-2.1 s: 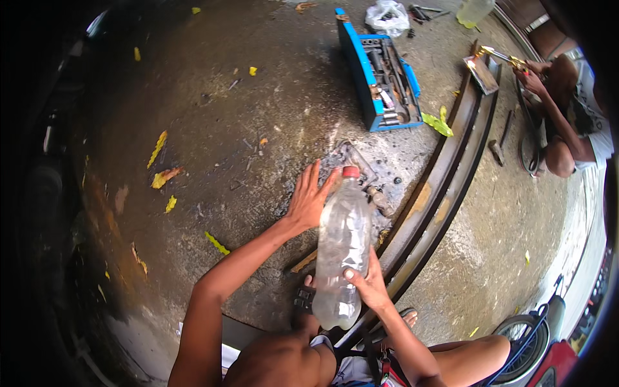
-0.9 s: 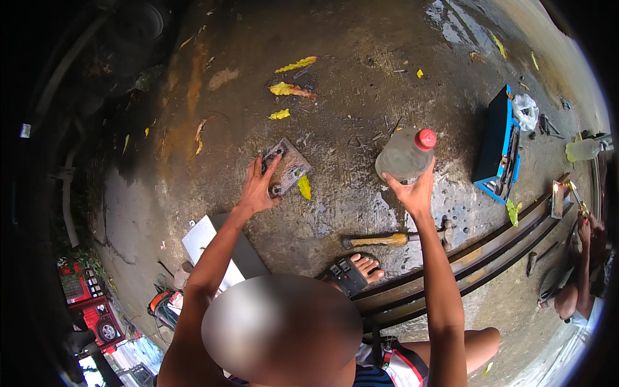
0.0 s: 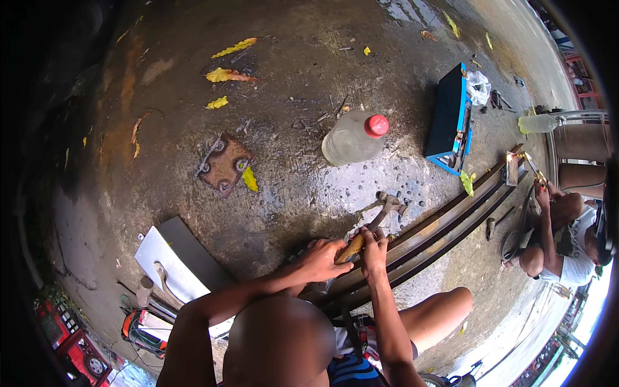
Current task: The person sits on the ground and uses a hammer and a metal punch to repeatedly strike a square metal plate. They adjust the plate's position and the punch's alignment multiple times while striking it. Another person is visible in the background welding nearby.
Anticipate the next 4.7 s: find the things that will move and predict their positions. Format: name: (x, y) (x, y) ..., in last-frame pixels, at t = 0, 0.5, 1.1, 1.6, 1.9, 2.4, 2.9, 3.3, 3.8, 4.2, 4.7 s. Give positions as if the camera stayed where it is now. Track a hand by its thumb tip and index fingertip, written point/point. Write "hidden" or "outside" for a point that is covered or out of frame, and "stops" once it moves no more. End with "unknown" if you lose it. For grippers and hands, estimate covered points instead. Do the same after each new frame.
rusty square metal plate with holes: (224, 165) (227, 164) (216, 154) (218, 150) (216, 153) (221, 145) (214, 149) stops
claw hammer with yellow-brown handle: (366, 232) (322, 238) (296, 214) (245, 170) (246, 169) (258, 174) (241, 180) (246, 181) (254, 178) (245, 177) (251, 181)
left hand: (351, 266)/(345, 250) (234, 195)/(203, 165) (229, 177)/(197, 153) (232, 179)/(210, 149) (230, 182)/(207, 155) (233, 177)/(212, 145) (225, 183)/(205, 150) stops
right hand: (365, 228)/(364, 226) (329, 248)/(325, 234) (316, 211)/(322, 220) (269, 170)/(280, 173) (265, 168)/(276, 169) (267, 164)/(277, 176) (259, 168)/(261, 191) (256, 172)/(265, 188) (262, 167)/(265, 185) (253, 171)/(262, 182) (256, 167)/(266, 184)

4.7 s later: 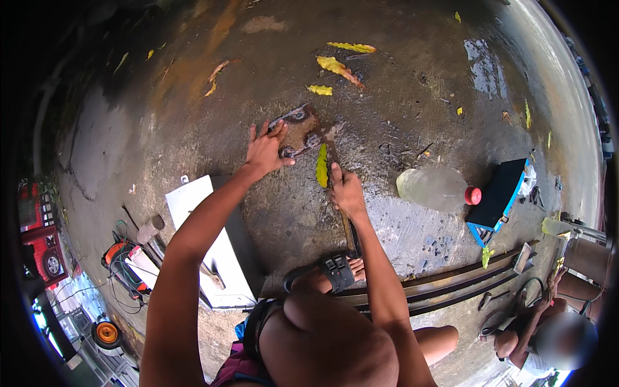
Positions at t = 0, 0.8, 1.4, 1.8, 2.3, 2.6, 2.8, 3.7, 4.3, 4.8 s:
rusty square metal plate with holes: (296, 132) (298, 132) (299, 133) (300, 132) (302, 132) (301, 133) (300, 134) (301, 133) (296, 131) (304, 142)
claw hammer with yellow-brown handle: (339, 182) (335, 183) (340, 180) (335, 179) (334, 150) (330, 150) (326, 145) (323, 128) (327, 124) (345, 119)
right hand: (333, 167)/(332, 185) (330, 175)/(328, 190) (335, 171)/(333, 187) (334, 171)/(333, 183) (327, 131)/(331, 146) (322, 133)/(325, 148) (318, 134)/(320, 150) (320, 129)/(332, 138) (327, 129)/(340, 134) (352, 133)/(346, 123)

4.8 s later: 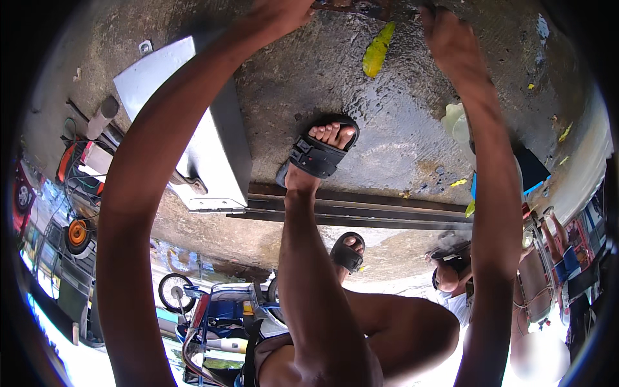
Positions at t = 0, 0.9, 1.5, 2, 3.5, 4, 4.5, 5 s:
rusty square metal plate with holes: (350, 6) outside outside outside outside outside outside outside
claw hammer with yellow-brown handle: (430, 12) (397, 44) (393, 15) (405, 4) (429, 10) (415, 11) (434, 16) (420, 5)
gray metal toolbox with lid handle: (192, 135) (192, 135) (192, 135) (192, 135) (192, 135) (192, 135) (192, 135) (214, 124)
left hand: (312, 4)/outside (306, 19)/outside (351, 43)/outside (354, 45)/(338, 2) (362, 47)/outside (364, 49)/outside (209, 79)/(163, 58) (166, 37)/(143, 35)
right hand: (430, 31)/(429, 16) (391, 50)/(386, 37) (387, 11)/(391, 26) (401, 4)/(405, 14) (420, 0)/(416, 24) (409, 4)/(410, 19) (430, 22)/(442, 19) (181, 19)/(176, 22)

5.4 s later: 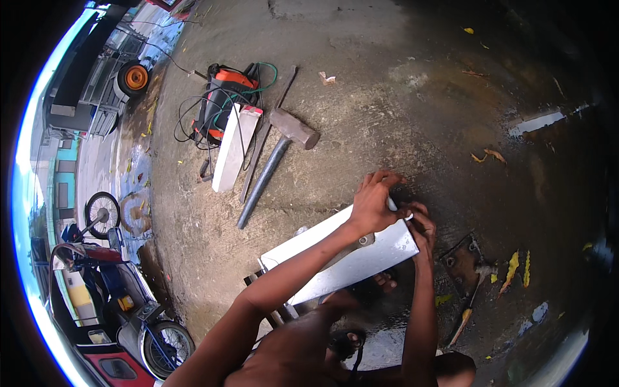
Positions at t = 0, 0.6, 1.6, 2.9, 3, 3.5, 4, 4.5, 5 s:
gray metal toolbox with lid handle: (340, 253) (346, 250) (336, 239) (343, 253) (342, 254) (342, 249) (345, 252) (357, 250) (361, 250)
small dark bolt: hidden hidden hidden hidden hidden hidden hidden (439, 218) (383, 245)
left hand: (408, 212)/(404, 182) (396, 209)/(397, 182) (390, 202)/(389, 183) (396, 212)/(394, 189) (396, 213)/(395, 189) (399, 210)/(399, 190) (402, 213)/(401, 202) (394, 227)/(387, 220) (368, 259)/(359, 250)
right hand: (405, 223)/(404, 210) (397, 218)/(398, 204) (419, 210)/(398, 209) (429, 213)/(398, 209) (430, 214)/(401, 208) (396, 215)/(394, 203) (394, 215)/(394, 204) (431, 218)/(435, 212) (389, 249)/(384, 237)

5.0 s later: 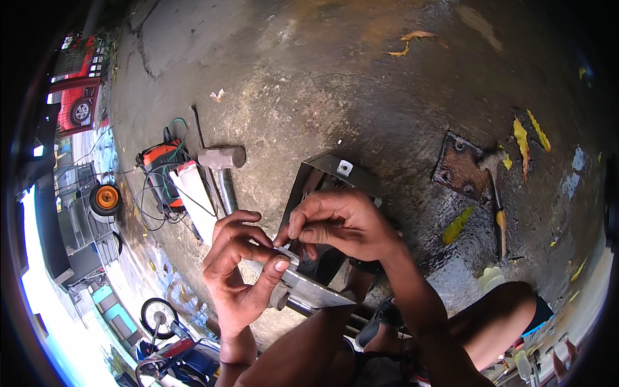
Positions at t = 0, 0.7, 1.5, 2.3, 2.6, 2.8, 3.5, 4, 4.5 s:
gray metal toolbox with lid handle: (324, 232) (321, 231) (316, 234) (309, 237) (311, 238) (317, 237) (326, 230) (318, 196) (315, 62)
metal locking pliers: hidden hidden hidden hidden (372, 194) (427, 125) (438, 164) stops
small dark bolt: (290, 240) hidden hidden (276, 256) (276, 256) hidden hidden hidden hidden
left hand: (289, 259)/(271, 258) (288, 266)/(268, 262) (280, 260)/(260, 258) (275, 273)/(253, 267) (283, 261)/(261, 255) (303, 222)/(289, 219) (267, 277)/(287, 279) (256, 250)/(267, 264) (224, 61)/(211, 66)
right hand: (299, 240)/(287, 230) (281, 232)/(295, 249) (341, 217)/(342, 214) (343, 242)/(340, 235) (424, 185)/(429, 171) (452, 154)/(465, 148) (335, 175)/(354, 169) (333, 122)/(349, 122) (409, 51)/(415, 66)

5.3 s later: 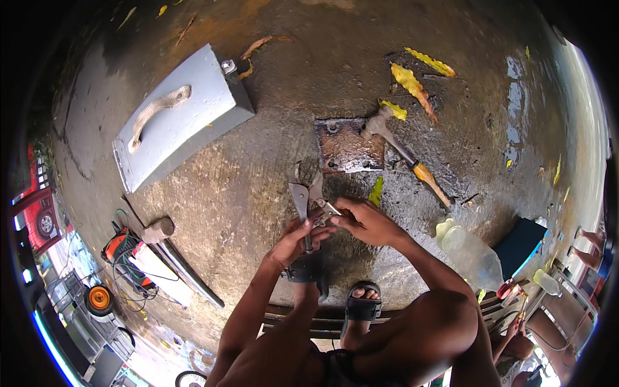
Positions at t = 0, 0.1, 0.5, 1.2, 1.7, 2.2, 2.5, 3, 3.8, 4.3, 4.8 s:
rusty square metal plate with holes: (349, 145) (349, 145) (349, 145) (343, 156) (358, 197) (368, 202) (318, 162) (316, 165) (312, 174) (313, 174) (279, 144)
metal locking pliers: (309, 205) (307, 206) (301, 218) (286, 227) (278, 227) (279, 240) (276, 237) (283, 239) (291, 252) (307, 256) (289, 223)
left hand: (311, 221)/(322, 212) (311, 224)/(330, 214) (308, 229)/(312, 214) (293, 247)/(293, 226) (286, 247)/(288, 226) (285, 279)/(296, 237) (280, 277)/(301, 233) (267, 268)/(322, 235) (271, 270)/(316, 237) (315, 257)/(334, 259) (300, 209)/(316, 208)
right hand: (332, 222)/(338, 214) (327, 220)/(334, 215) (325, 219)/(323, 210) (342, 148)/(330, 116) (357, 180)/(341, 180) (369, 188)/(351, 186) (351, 145)/(341, 130) (348, 142)/(336, 123) (337, 148)/(326, 134) (324, 150)/(315, 133) (336, 213)/(344, 224)

